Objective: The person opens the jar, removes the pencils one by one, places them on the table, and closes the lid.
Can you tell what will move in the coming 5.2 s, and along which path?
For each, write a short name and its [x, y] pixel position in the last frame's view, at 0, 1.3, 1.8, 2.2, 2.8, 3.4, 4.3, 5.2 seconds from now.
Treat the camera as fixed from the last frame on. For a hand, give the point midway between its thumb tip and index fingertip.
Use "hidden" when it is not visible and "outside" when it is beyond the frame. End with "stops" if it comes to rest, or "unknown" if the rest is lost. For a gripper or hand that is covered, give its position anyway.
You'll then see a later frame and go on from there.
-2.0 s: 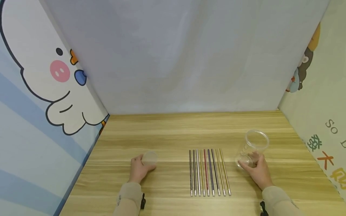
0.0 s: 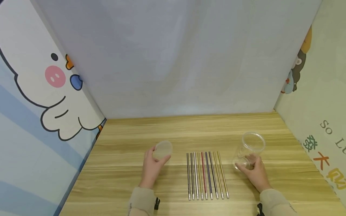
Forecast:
round translucent plastic lid: [163, 150] [198, 136] [219, 129] [232, 132] [249, 140] [254, 140] stops
left hand: [162, 147] [195, 133] [213, 127] [226, 130] [243, 137] [246, 137] [242, 140] [242, 138]

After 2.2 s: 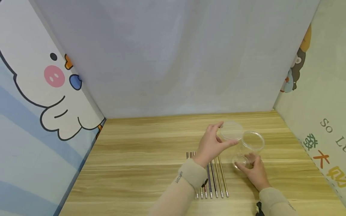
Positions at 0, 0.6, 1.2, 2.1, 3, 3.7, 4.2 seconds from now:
round translucent plastic lid: [231, 131] [249, 139] [254, 139] stops
left hand: [226, 129] [242, 136] [246, 136] [241, 139] [242, 137] [242, 138] [240, 141]

